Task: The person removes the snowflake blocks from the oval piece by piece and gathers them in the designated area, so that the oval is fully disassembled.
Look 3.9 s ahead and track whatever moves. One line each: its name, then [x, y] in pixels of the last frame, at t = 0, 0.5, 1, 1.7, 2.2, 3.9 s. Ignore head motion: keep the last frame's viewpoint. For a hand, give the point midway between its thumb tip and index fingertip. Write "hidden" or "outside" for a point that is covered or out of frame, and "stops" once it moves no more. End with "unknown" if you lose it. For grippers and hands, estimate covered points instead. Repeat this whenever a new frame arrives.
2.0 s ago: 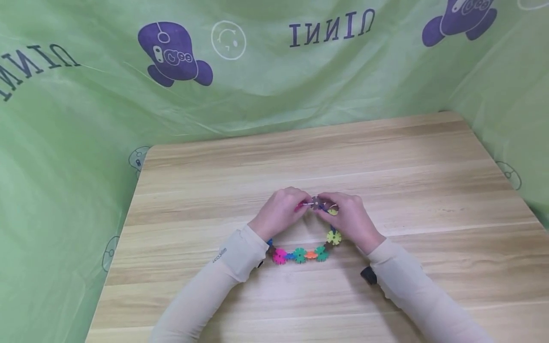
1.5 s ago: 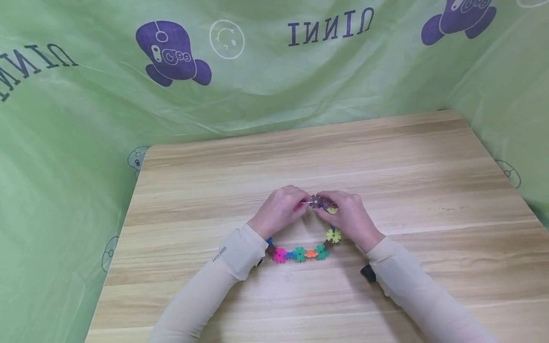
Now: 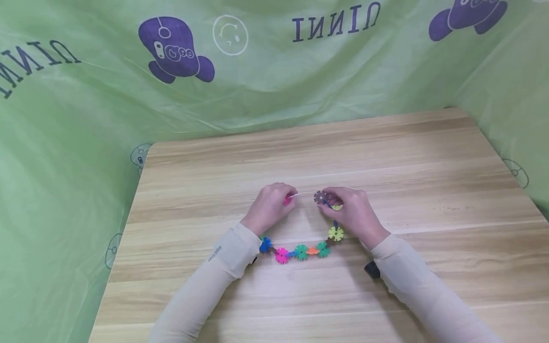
left hand: [296, 196] [290, 198] [299, 196] [317, 201] [315, 201] unknown

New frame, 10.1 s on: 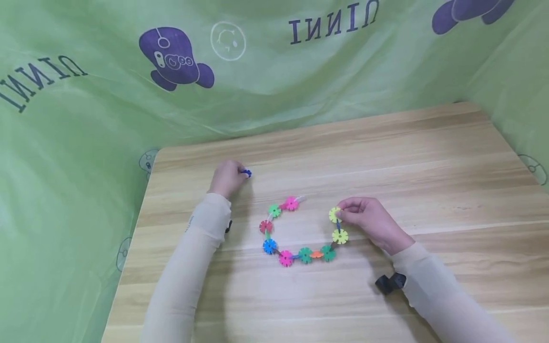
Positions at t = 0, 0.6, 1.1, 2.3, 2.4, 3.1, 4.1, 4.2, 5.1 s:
yellow snowflake block: [335, 214] [334, 216] [333, 213] [329, 207] [329, 207] [314, 191] [257, 169] stops
dark blue snowflake block: [338, 226] [338, 228] [337, 224] [331, 216] stops
yellow snowflake block: [340, 236] [340, 237] [339, 234] [332, 227] stops
left hand: [247, 176] [241, 169] [312, 200] [329, 211] [330, 212] [314, 193] [255, 171] [256, 170] [330, 214]

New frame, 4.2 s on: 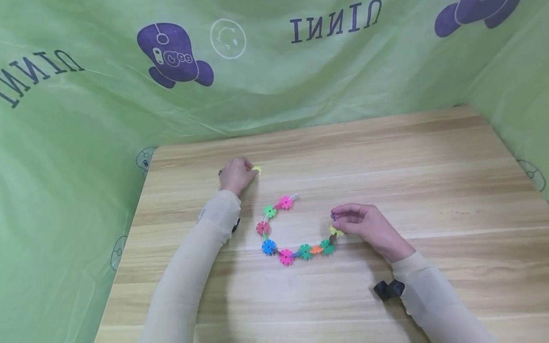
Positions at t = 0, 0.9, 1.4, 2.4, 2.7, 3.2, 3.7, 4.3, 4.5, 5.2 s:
multicolored snowflake block chain: [298, 231] [298, 230] [297, 230] [295, 228] [291, 227] [287, 232] [288, 240] stops
dark blue snowflake block: [334, 216] [331, 216] [329, 216] [326, 217] [321, 218] [314, 218] [313, 218] [311, 211] [285, 205] [214, 187]
yellow snowflake block: [336, 231] [335, 228] [333, 229] [330, 223] [327, 222] [324, 223] [323, 223] [319, 214] stops
left hand: [254, 170] [330, 215] [331, 220] [327, 217] [324, 216] [320, 215] [318, 211] [315, 204] unknown
right hand: [334, 221] [333, 218] [332, 220] [331, 224] [328, 223] [325, 224] [322, 223] [320, 216] [322, 218] [325, 216]

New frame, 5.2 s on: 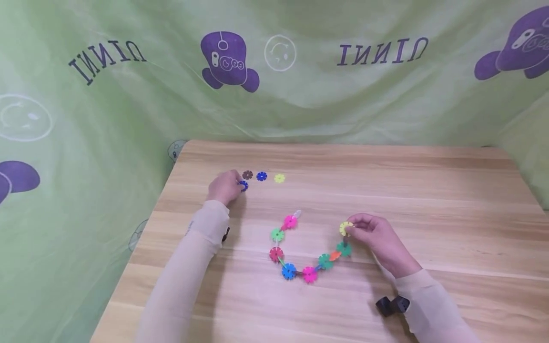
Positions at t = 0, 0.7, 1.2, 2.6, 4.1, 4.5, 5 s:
multicolored snowflake block chain: [310, 249] [309, 250] [309, 252] [305, 249] [326, 230] stops
yellow snowflake block: [346, 229] [346, 229] [345, 228] [328, 214] [261, 191] stops
left hand: [243, 184] [287, 192] [344, 235] [329, 215] [260, 189] [329, 195] [362, 203]
right hand: [347, 230] [347, 229] [346, 233] [337, 239] [362, 211] [361, 206] [359, 203]

